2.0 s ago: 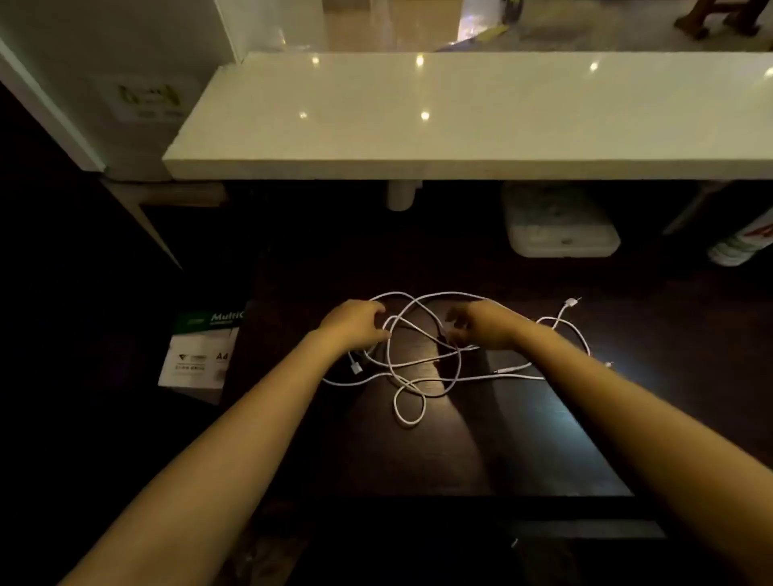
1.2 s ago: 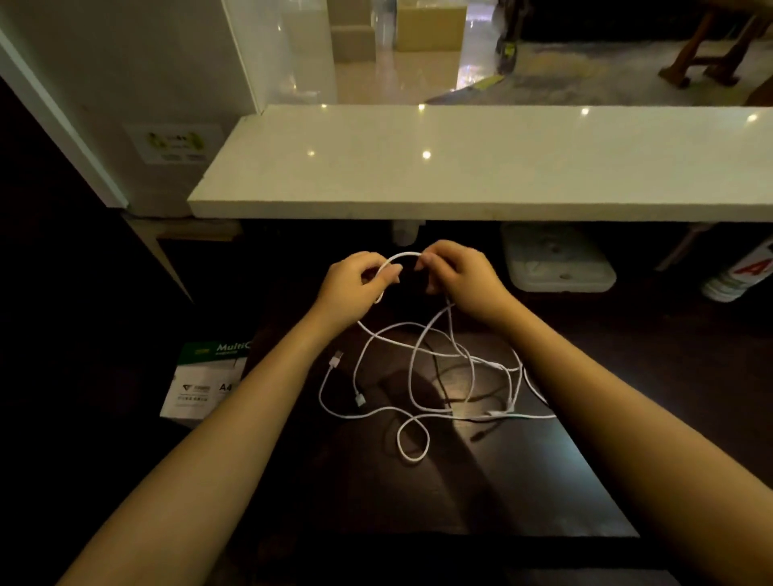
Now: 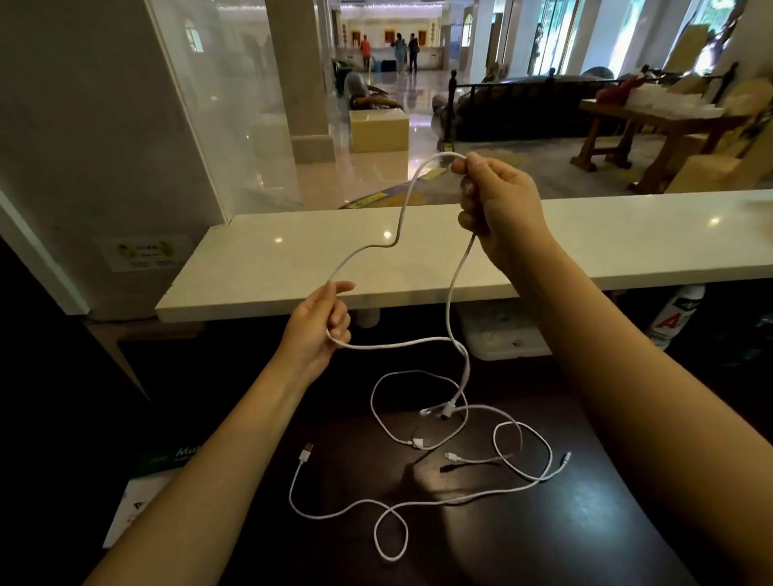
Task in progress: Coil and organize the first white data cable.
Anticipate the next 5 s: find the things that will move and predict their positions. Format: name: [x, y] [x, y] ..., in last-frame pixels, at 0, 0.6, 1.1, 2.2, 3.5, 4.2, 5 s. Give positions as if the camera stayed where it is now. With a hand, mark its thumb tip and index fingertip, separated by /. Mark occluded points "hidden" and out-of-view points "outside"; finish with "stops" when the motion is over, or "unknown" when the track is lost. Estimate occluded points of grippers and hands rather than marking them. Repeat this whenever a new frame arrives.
white data cable: [402, 224] [440, 252] [430, 258] [422, 239] [426, 299] [355, 276] [392, 272]
white data cable: [429, 408] [444, 404] stops
left hand: [334, 282]/[355, 287] [388, 344]/[398, 341] [450, 330]/[452, 322] [368, 194]/[380, 196] [401, 251]/[440, 274] [331, 218]/[347, 204] [373, 239]/[409, 248]
right hand: [471, 160]/[451, 173] [507, 173]/[482, 187] [468, 196]/[457, 201] [436, 243]/[424, 260] [414, 243]/[401, 249] [401, 302]/[397, 305] [403, 225]/[393, 232]

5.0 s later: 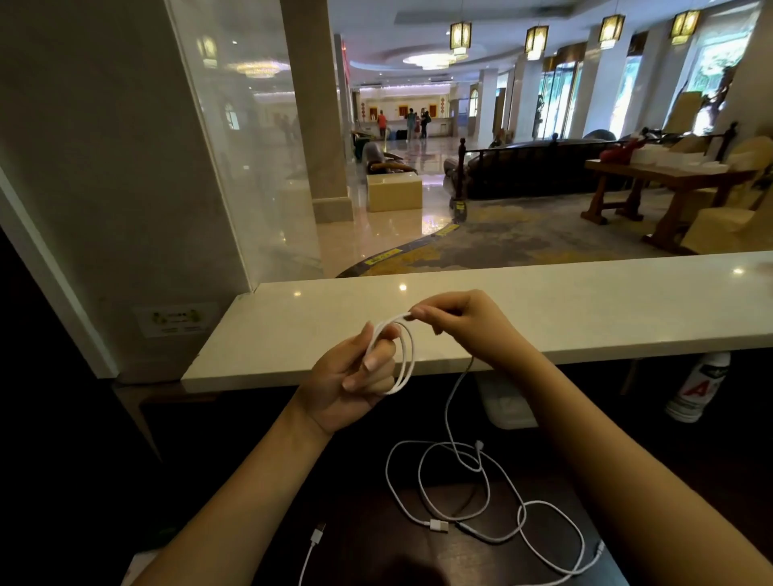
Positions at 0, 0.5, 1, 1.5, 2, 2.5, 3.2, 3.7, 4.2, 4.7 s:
white data cable: [405, 353] [373, 325] [395, 350] [400, 345] [353, 333] [398, 389] [377, 363] [397, 374] [393, 368] [394, 367]
left hand: [386, 323]/[420, 333] [353, 285]/[379, 272] [395, 332]/[421, 333] [384, 309]/[409, 322] [344, 299]/[363, 294] [387, 345]/[426, 378] [360, 332]/[370, 345] [376, 343]/[380, 364] [378, 331]/[382, 355] [378, 335]/[389, 352]
right hand: [415, 307]/[405, 313] [410, 377]/[393, 389] [409, 309]/[413, 304] [414, 325]/[421, 362] [397, 395]/[399, 393] [418, 326]/[414, 323] [425, 382]/[415, 388] [421, 373]/[417, 386] [421, 339]/[409, 345] [400, 344]/[390, 343]

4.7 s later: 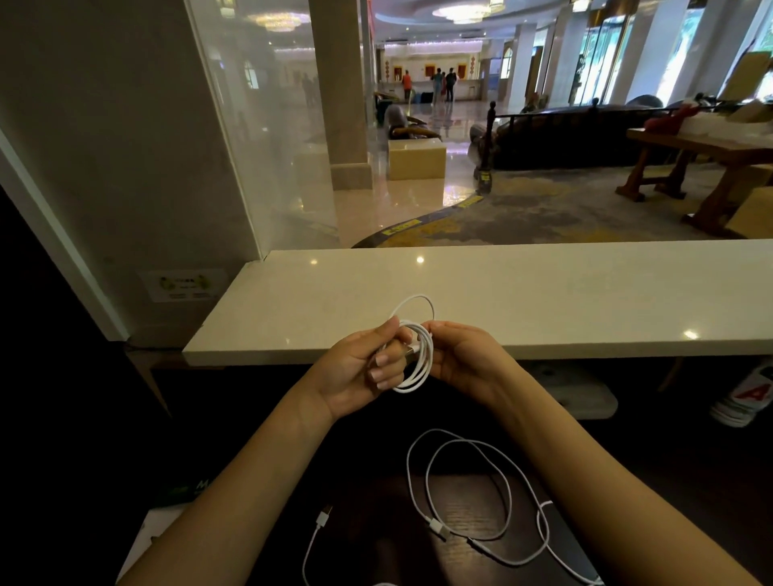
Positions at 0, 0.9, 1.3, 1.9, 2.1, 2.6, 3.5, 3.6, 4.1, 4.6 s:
white data cable: [413, 354] [393, 349] [383, 328] [383, 336] [375, 332] [413, 333] [418, 339] [421, 340] [428, 347] [436, 363]
left hand: [397, 318]/[410, 339] [379, 323]/[390, 339] [370, 304]/[381, 322] [370, 308]/[379, 325] [358, 302]/[368, 317] [387, 300]/[398, 313] [391, 306]/[416, 319] [397, 307]/[420, 311] [401, 321]/[407, 317] [413, 341]/[425, 340]
right hand: [421, 328]/[410, 326] [398, 349]/[382, 336] [381, 337]/[389, 347] [402, 371]/[403, 372] [415, 387]/[418, 391] [444, 391]/[449, 384] [425, 347]/[419, 351] [424, 350]/[423, 347] [435, 355]/[416, 339] [445, 376]/[422, 359]

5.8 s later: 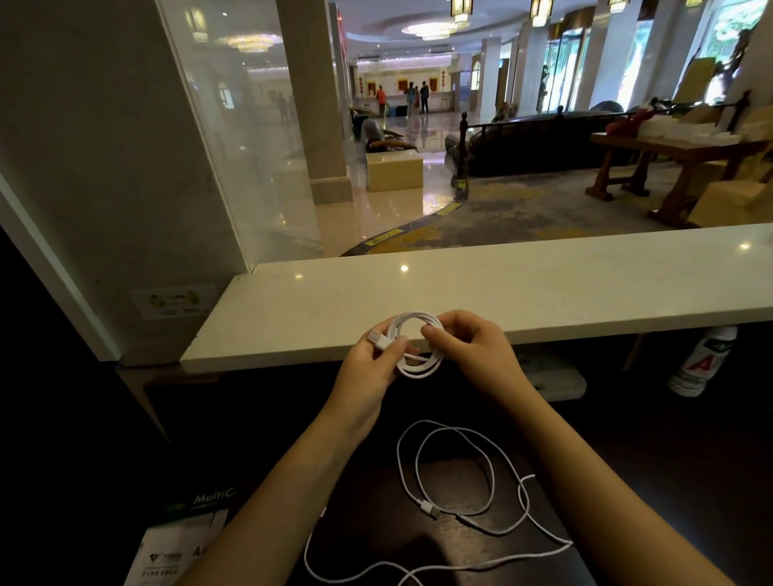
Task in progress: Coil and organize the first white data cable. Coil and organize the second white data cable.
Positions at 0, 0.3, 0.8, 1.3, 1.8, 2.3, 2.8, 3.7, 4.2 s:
white data cable: [415, 344] [413, 342] [400, 345] [396, 356] [377, 421] [366, 490] [370, 504] stops
white data cable: [447, 568] [447, 568] [447, 568] [447, 568] [447, 568] [447, 568] [447, 568] [395, 433] [445, 358]
left hand: [402, 335]/[409, 314] [388, 329]/[409, 319] [379, 335]/[383, 311] [372, 350]/[384, 348] [358, 426]/[361, 406] [349, 506]/[348, 497] [353, 518]/[349, 512] [353, 427]/[361, 433] [366, 269]/[390, 261]
right hand: [425, 326]/[424, 330] [425, 323]/[421, 337] [408, 328]/[402, 338] [409, 334]/[400, 345] [396, 410]/[388, 416] [386, 492]/[379, 494] [387, 511]/[392, 488] [393, 417]/[384, 430] [415, 314]/[403, 335]

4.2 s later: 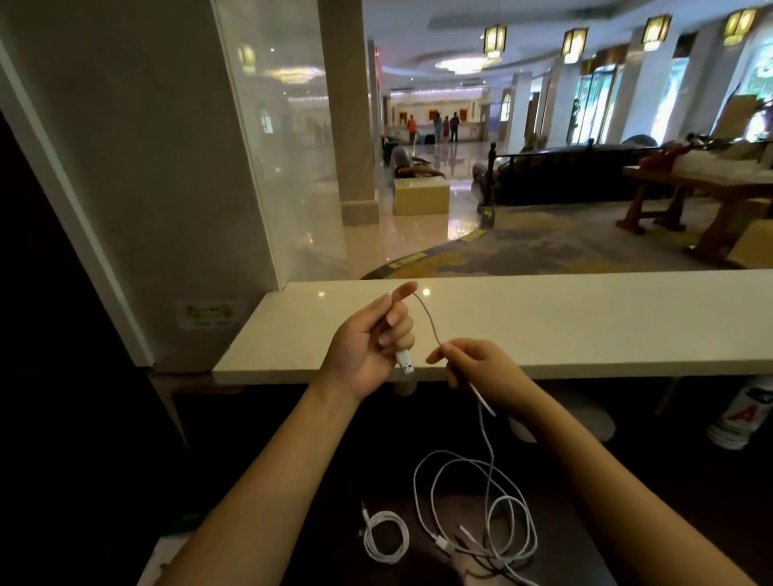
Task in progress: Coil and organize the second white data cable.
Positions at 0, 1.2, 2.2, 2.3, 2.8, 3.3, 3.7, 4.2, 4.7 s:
white data cable: [473, 389] [449, 365] [426, 358] [434, 356] [432, 346] [419, 353] [432, 380] [414, 346] [424, 388]
left hand: [396, 296]/[420, 290] [428, 343]/[454, 360] [420, 323]/[427, 300] [436, 338]/[449, 325] [423, 317]/[460, 308] [430, 339]/[432, 308] [426, 358]/[462, 369] [410, 320]/[431, 307] [429, 359]/[452, 375]
right hand: [441, 342]/[429, 361] [457, 337]/[461, 365] [441, 376]/[442, 385] [446, 351]/[448, 356] [473, 344]/[460, 366] [443, 376]/[439, 371] [462, 325]/[458, 322] [435, 418]/[433, 424] [451, 355]/[450, 350]

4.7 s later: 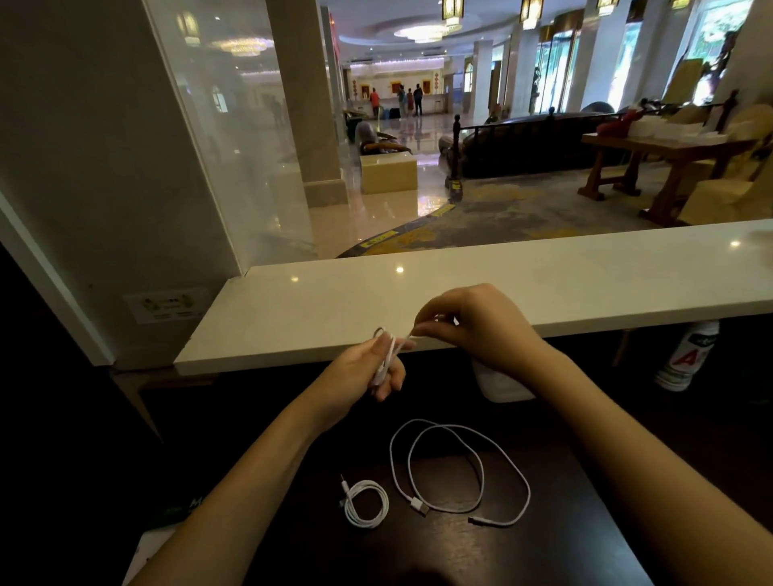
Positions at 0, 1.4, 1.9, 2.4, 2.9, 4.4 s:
white data cable: [386, 359] [371, 359] [373, 366] [384, 364] [348, 345] [386, 349]
left hand: [390, 330]/[416, 344] [341, 329]/[348, 343] [349, 338]/[361, 354] [357, 342]/[375, 363] [321, 323]/[332, 333] [372, 336]/[362, 330]
right hand: [411, 324]/[411, 320] [427, 370]/[414, 382] [401, 355]/[394, 358] [365, 380]/[382, 382] [428, 367]/[424, 384] [393, 353]/[381, 352]

